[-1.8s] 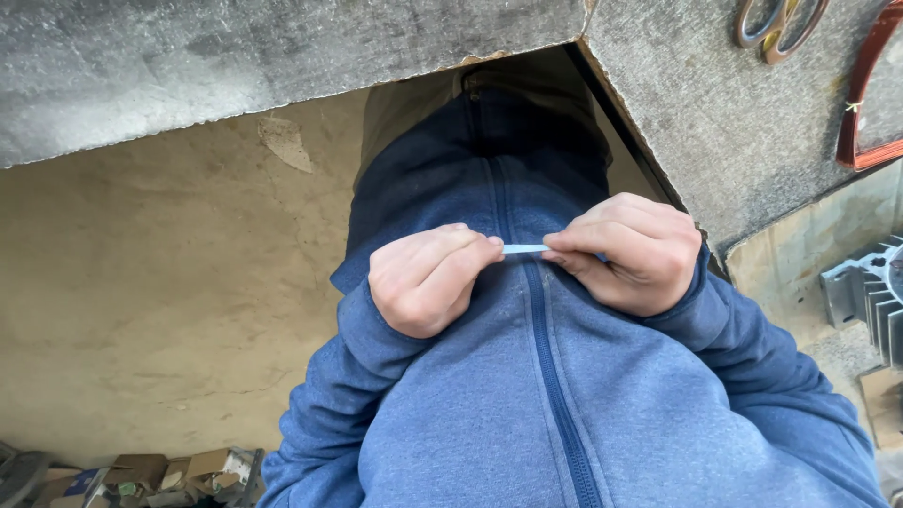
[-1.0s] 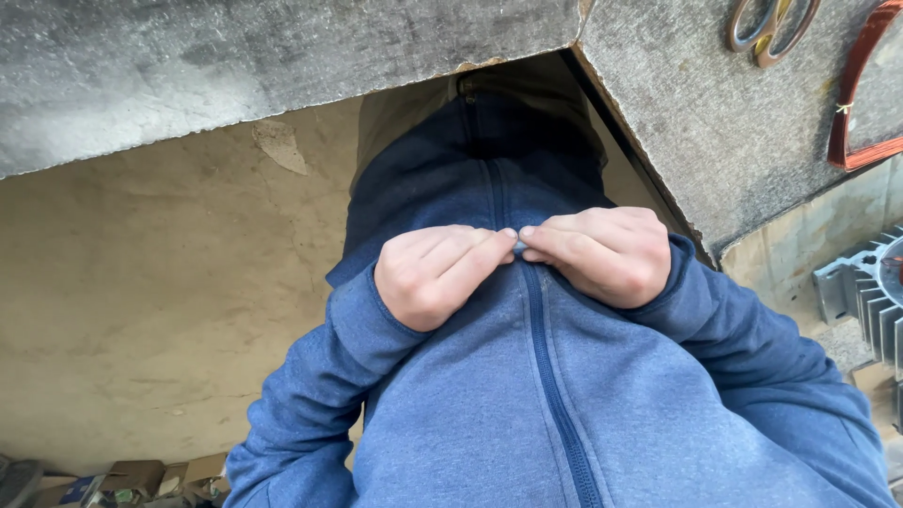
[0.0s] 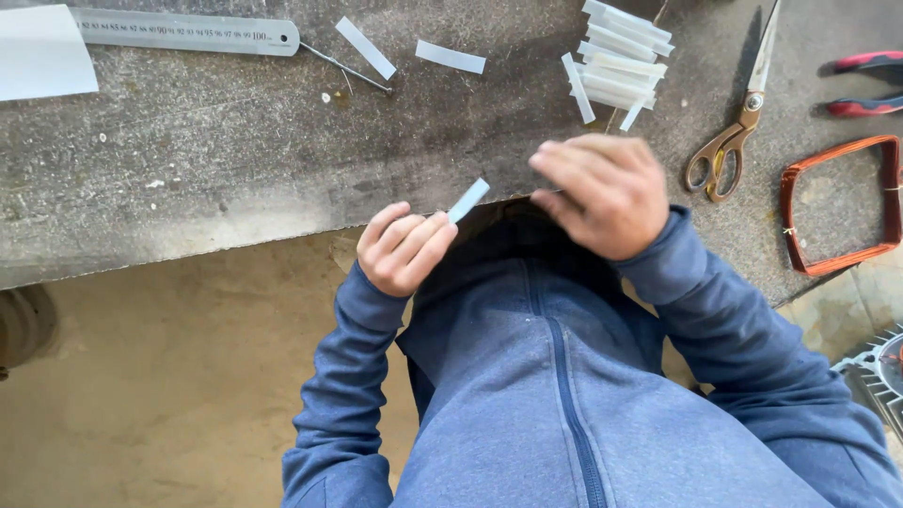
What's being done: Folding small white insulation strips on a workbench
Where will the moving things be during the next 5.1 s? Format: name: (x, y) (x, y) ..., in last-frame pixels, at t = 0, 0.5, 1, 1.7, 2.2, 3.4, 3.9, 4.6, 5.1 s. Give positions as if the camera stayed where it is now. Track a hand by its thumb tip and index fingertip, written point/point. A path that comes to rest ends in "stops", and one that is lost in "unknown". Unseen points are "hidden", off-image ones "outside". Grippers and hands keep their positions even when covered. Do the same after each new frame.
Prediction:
white insulation strip: (467, 202) (533, 273) (540, 282) (544, 316) (548, 346) (547, 342) (556, 362) (585, 333) (560, 307)
left hand: (447, 236)/(452, 227) (498, 298)/(514, 294) (539, 291)/(537, 271) (540, 317)/(552, 314) (522, 347)/(535, 349) (533, 337)/(528, 336) (524, 363)/(527, 358) (571, 331)/(573, 326) (559, 312)/(556, 291)
right hand: (533, 186)/(533, 160) (528, 288)/(521, 259) (542, 287)/(542, 274) (556, 313)/(552, 316) (566, 339)/(566, 348) (544, 337)/(552, 341) (568, 355)/(575, 355) (596, 342)/(598, 324) (572, 305)/(567, 301)

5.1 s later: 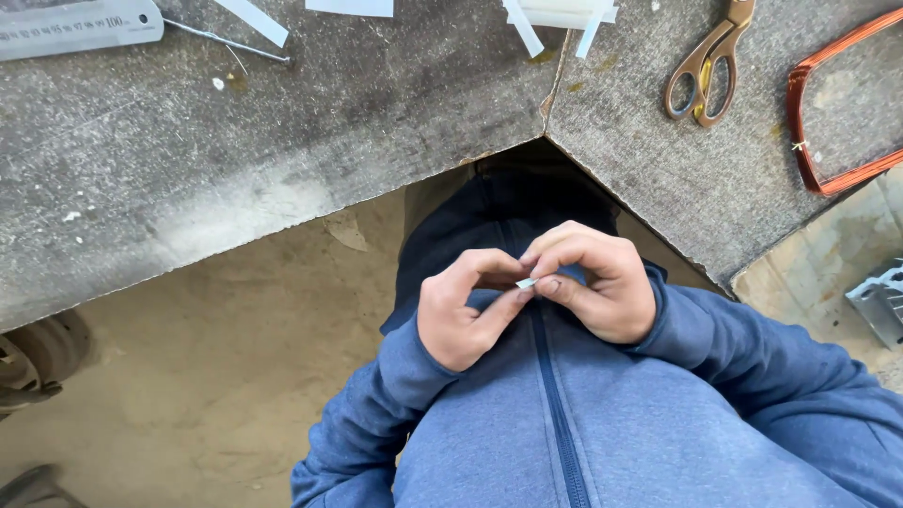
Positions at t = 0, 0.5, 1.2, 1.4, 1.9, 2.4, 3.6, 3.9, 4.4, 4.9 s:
white insulation strip: (526, 284) (502, 281) (491, 281) (490, 284) (498, 310) (509, 312) (505, 291) (496, 232) (579, 2) outside
white insulation strip: (350, 6) (350, 6) (350, 6) (350, 6) (350, 6) (350, 6) (350, 6) (350, 6) (383, 71) (458, 196)
left hand: (527, 288)/(520, 266) (488, 291)/(485, 280) (489, 286)/(491, 275) (485, 286)/(489, 281) (480, 314)/(486, 315) (491, 316)/(484, 313) (500, 289)/(504, 290) (473, 236)/(486, 227) (463, 152)/(432, 91) (461, 202)/(450, 207)
right hand: (537, 281)/(533, 276) (516, 280)/(513, 273) (503, 281)/(504, 273) (502, 283)/(504, 278) (519, 316)/(525, 307) (526, 312)/(556, 304) (530, 288)/(516, 287) (547, 230)/(517, 224) (566, 12)/outside (469, 206)/(456, 193)

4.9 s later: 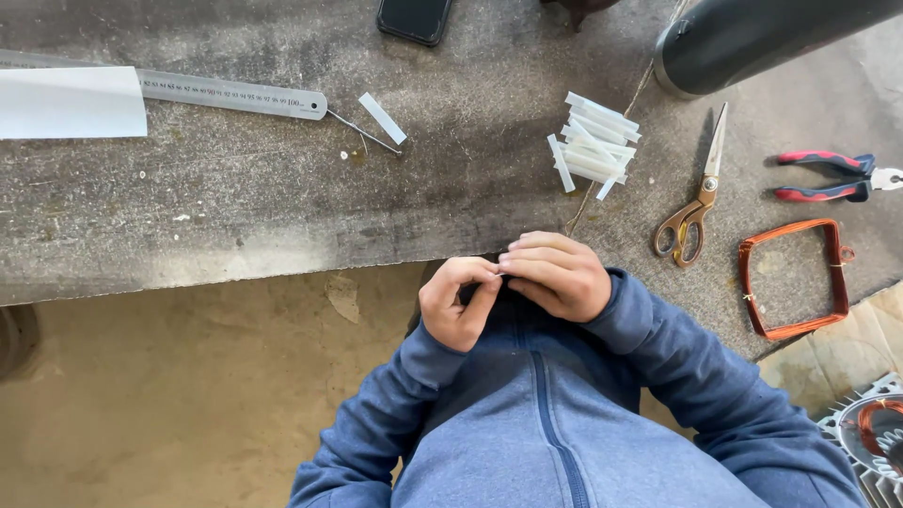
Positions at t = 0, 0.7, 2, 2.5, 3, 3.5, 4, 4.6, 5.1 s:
white insulation strip: (499, 272) (511, 273) (515, 319) (503, 307) (505, 308) (516, 361) (512, 384) (542, 323) (539, 313)
left hand: (502, 276)/(493, 278) (507, 277)/(509, 262) (504, 315)/(515, 316) (496, 305)/(498, 305) (505, 311)/(503, 303) (506, 364)/(505, 361) (490, 385)/(482, 389) (540, 332)/(535, 320) (513, 320)/(516, 311)
right hand: (507, 280)/(501, 268) (521, 279)/(520, 268) (522, 312)/(528, 318) (517, 303)/(514, 300) (515, 310)/(512, 306) (532, 357)/(525, 356) (561, 377)/(527, 368) (537, 334)/(534, 321) (527, 320)/(525, 299)

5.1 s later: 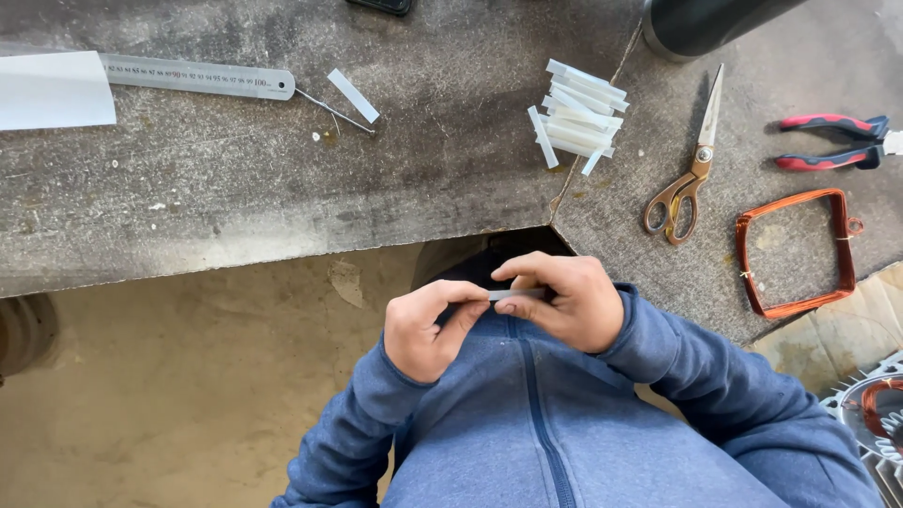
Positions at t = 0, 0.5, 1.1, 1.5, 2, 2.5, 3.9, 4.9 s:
white insulation strip: (514, 294) (498, 290) (497, 292) (505, 296) (500, 307) (501, 293) (556, 146) (556, 146)
white insulation strip: (353, 96) (353, 96) (353, 96) (353, 96) (353, 96) (353, 96) (424, 158) (509, 262)
left hand: (487, 301)/(489, 292) (492, 295)/(495, 282) (491, 291)/(494, 287) (489, 293)/(492, 293) (462, 310)/(465, 316) (470, 309)/(466, 299) (448, 194)/(397, 130) (515, 287)/(493, 287)
right hand: (502, 301)/(499, 279) (500, 289)/(499, 281) (501, 288)/(498, 286) (504, 291)/(508, 293) (506, 301)/(510, 304) (495, 297)/(494, 280) (527, 209)/(527, 199) (523, 272)/(520, 273)

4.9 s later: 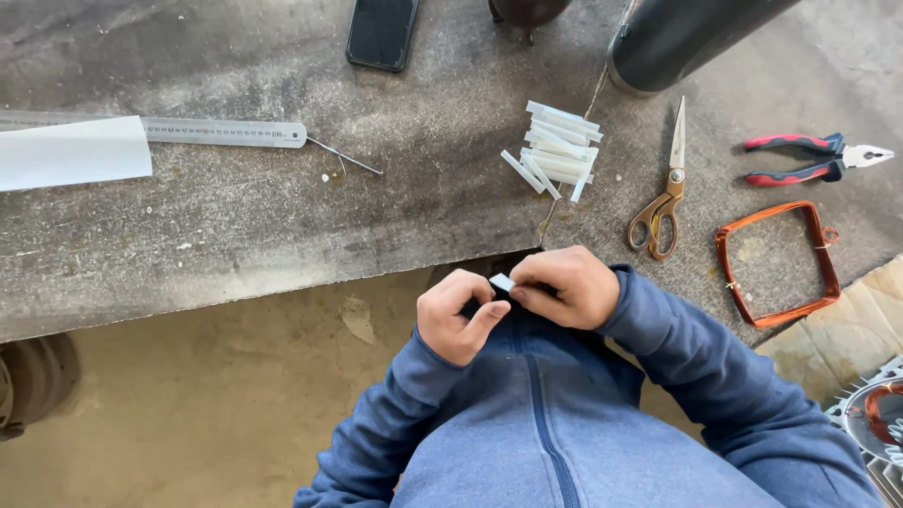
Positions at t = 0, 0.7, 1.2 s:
white insulation strip: (502, 282) (497, 304) (503, 291)
left hand: (509, 304)/(490, 306) (496, 309)/(489, 306) (496, 299)/(494, 278)
right hand: (515, 290)/(513, 291) (506, 307)/(502, 301) (502, 294)/(498, 283)

